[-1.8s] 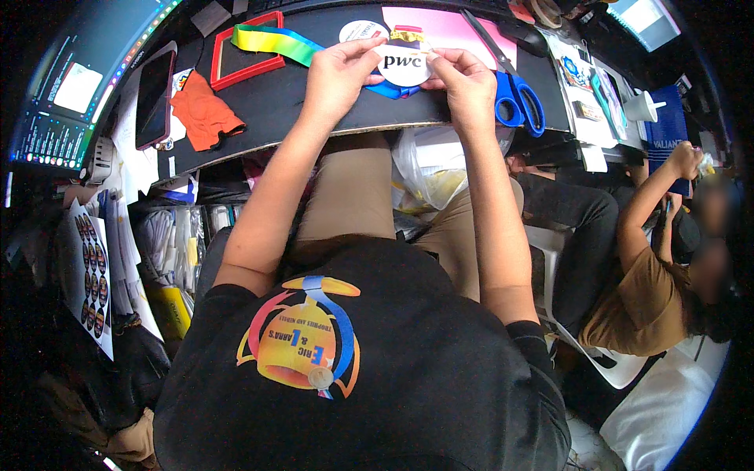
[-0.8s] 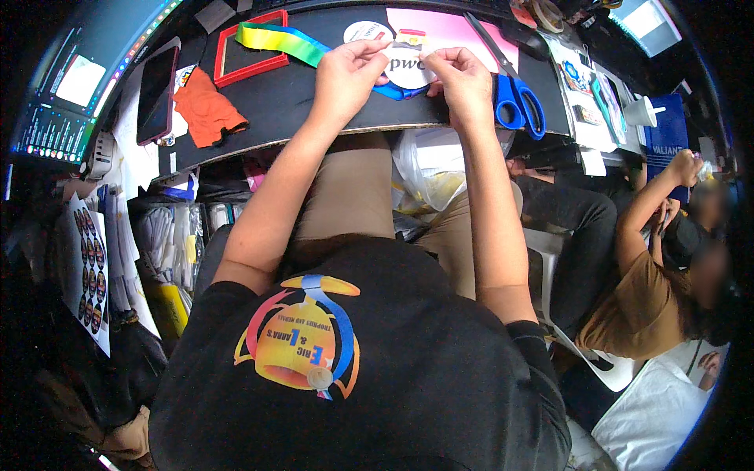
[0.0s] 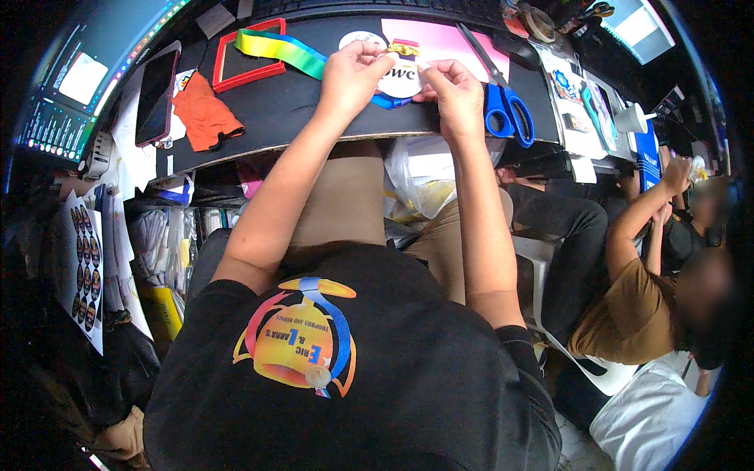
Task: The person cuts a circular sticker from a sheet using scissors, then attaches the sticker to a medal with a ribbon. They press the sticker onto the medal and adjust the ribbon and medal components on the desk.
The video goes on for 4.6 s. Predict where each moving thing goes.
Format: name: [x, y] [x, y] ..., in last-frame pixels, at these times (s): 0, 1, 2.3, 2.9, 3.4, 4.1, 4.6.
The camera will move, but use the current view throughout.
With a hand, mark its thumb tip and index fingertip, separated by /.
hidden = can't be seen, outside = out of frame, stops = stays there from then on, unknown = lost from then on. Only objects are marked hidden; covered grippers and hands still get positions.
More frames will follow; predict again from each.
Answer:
clear round medal with rainbow ribbon: [402, 73] [404, 79] [405, 77] [401, 78] [419, 98] [407, 99] [409, 99]
round pwc logo sticker: [402, 77] [404, 82] [404, 80] [398, 84] [424, 98] [406, 94] [409, 95]
left hand: [393, 57]/[386, 56] [401, 65]/[394, 57] [386, 58]/[393, 51] [384, 58]/[394, 57] [395, 86]/[398, 57] [419, 145]/[418, 161] [384, 109]/[372, 97]
right hand: [422, 66]/[422, 66] [409, 65]/[420, 65] [427, 62]/[424, 65] [389, 65]/[418, 64] [401, 72]/[386, 77] [431, 103]/[420, 92] [422, 78]/[432, 37]

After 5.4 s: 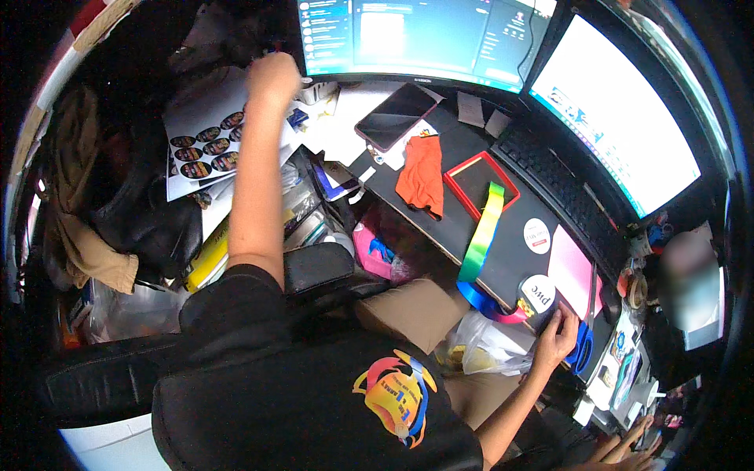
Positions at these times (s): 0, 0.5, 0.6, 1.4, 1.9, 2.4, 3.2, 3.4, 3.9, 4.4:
round pwc logo sticker: [538, 292] [538, 292] [538, 292] [538, 292] [538, 292] [528, 294] [532, 276] [532, 280] [532, 288] [532, 288]
white round sticker backing paper: hidden hidden hidden hidden hidden hidden [542, 247] [522, 306] [505, 343] [506, 344]
red-orange plastic squeegee: hidden hidden hidden [309, 75] [524, 323] [518, 307] [527, 292] [530, 283] [528, 297] [534, 293]
left hand: [289, 73]/[283, 73] [286, 47]/[285, 42] [284, 45]/[284, 41] [300, 55]/[294, 53] [529, 265]/[533, 264] [528, 287]/[528, 281] [540, 237]/[534, 232] [524, 285]/[522, 276] [507, 331]/[509, 323] [508, 332]/[513, 323]
right hand: [559, 313]/[562, 305] [555, 312]/[557, 306] [555, 312]/[556, 307] [549, 316]/[560, 307] [527, 343]/[534, 324] [519, 325]/[530, 309] [534, 306]/[537, 290] [534, 302]/[538, 285] [534, 314]/[537, 304] [545, 310]/[545, 299]

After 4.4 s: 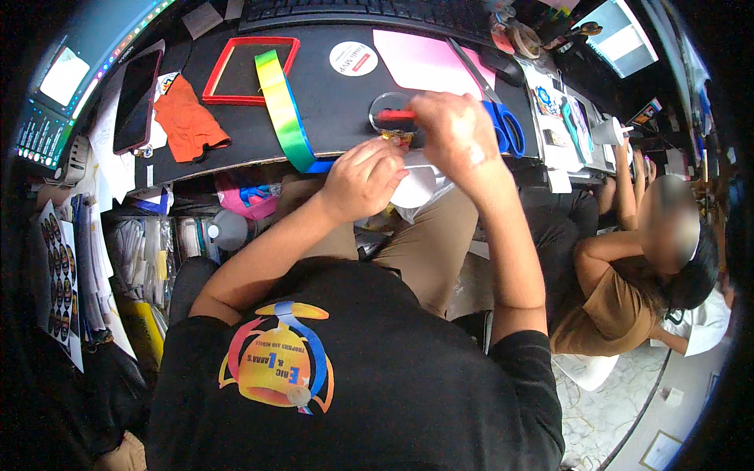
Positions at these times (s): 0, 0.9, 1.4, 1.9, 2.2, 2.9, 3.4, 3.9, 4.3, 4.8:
red-orange plastic squeegee: [397, 115] [427, 101] [394, 95] [413, 89] [421, 95] [428, 97] [449, 104] [421, 97] [397, 95] [387, 95]
left hand: [405, 172]/[400, 161] [426, 191]/[407, 185] [392, 147]/[363, 142] [399, 150]/[369, 147] [400, 150]/[369, 146] [399, 150]/[368, 147] [401, 149]/[368, 147] [399, 147]/[368, 102] [400, 149]/[368, 106] [400, 145]/[367, 112]
right hand: [425, 122]/[415, 111] [430, 111]/[440, 99] [395, 114]/[406, 85] [397, 110]/[427, 95] [401, 110]/[432, 100] [418, 118]/[425, 67] [423, 124]/[440, 77] [407, 117]/[415, 75] [387, 118]/[380, 74] [375, 124]/[364, 79]

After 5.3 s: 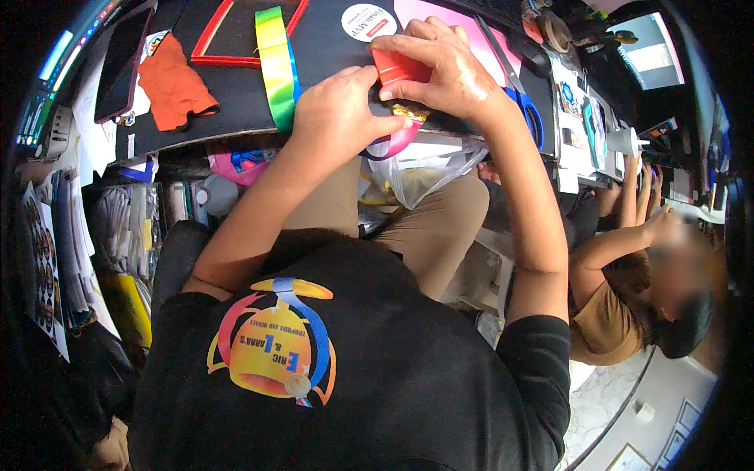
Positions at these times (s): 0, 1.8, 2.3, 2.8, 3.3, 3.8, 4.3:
red-orange plastic squeegee: [401, 68] [445, 66] stops
left hand: [404, 123]/[373, 89] outside outside outside [201, 10]/outside [221, 1]/outside [207, 27]/[186, 34]
right hand: [386, 98]/[373, 50] [457, 69]/[481, 48] [452, 67]/[468, 48] [448, 64]/[464, 48] [446, 64]/[462, 49] [447, 63]/[463, 49] [461, 63]/[462, 56]

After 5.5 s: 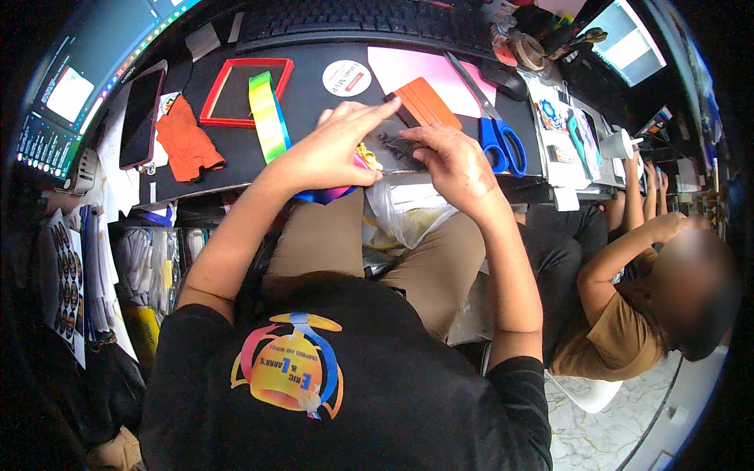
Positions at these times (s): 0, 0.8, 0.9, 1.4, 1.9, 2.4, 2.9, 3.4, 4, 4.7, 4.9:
thin craft knife: [401, 140] [379, 137] [380, 139] [379, 139] [379, 138] [379, 137] [379, 137] [379, 137] [378, 137] hidden hidden
left hand: [377, 172]/[394, 102] [371, 177]/[374, 94] stops
right hand: [420, 153]/[408, 138] [392, 142]/[382, 137] [394, 141]/[383, 135] [397, 142]/[386, 134] [399, 140]/[386, 133] [398, 139]/[382, 129] [398, 139]/[382, 128] [395, 139]/[380, 129] [393, 140]/[381, 128] [393, 145]/[384, 135] [392, 146]/[384, 136]

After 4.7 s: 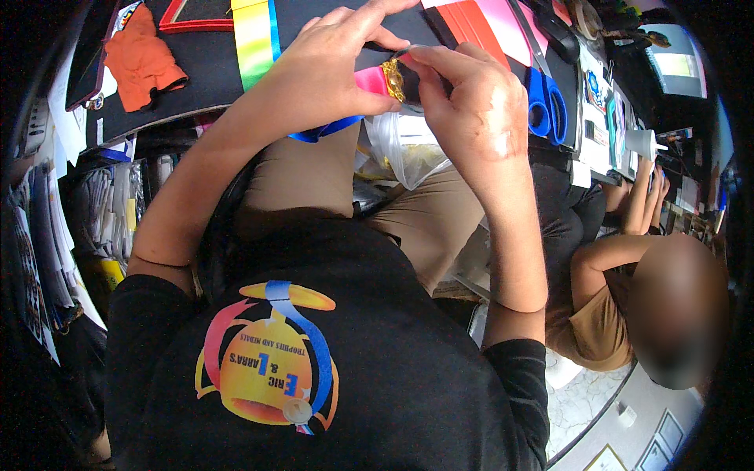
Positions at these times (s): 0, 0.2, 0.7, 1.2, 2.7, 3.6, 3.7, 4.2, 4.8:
left hand: [387, 97]/outside [385, 96]/outside [387, 94]/outside [382, 94]/[425, 3] [393, 99]/[427, 4] [400, 102]/outside [400, 106]/outside [402, 106]/outside [405, 88]/[416, 6]
right hand: [427, 72]/[418, 57] [426, 72]/[418, 58] [416, 91]/[425, 66] [416, 85]/[421, 72] [435, 86]/[420, 64] [438, 90]/[425, 71] [436, 94]/[426, 74] [430, 110]/[432, 84] [418, 114]/[432, 91]

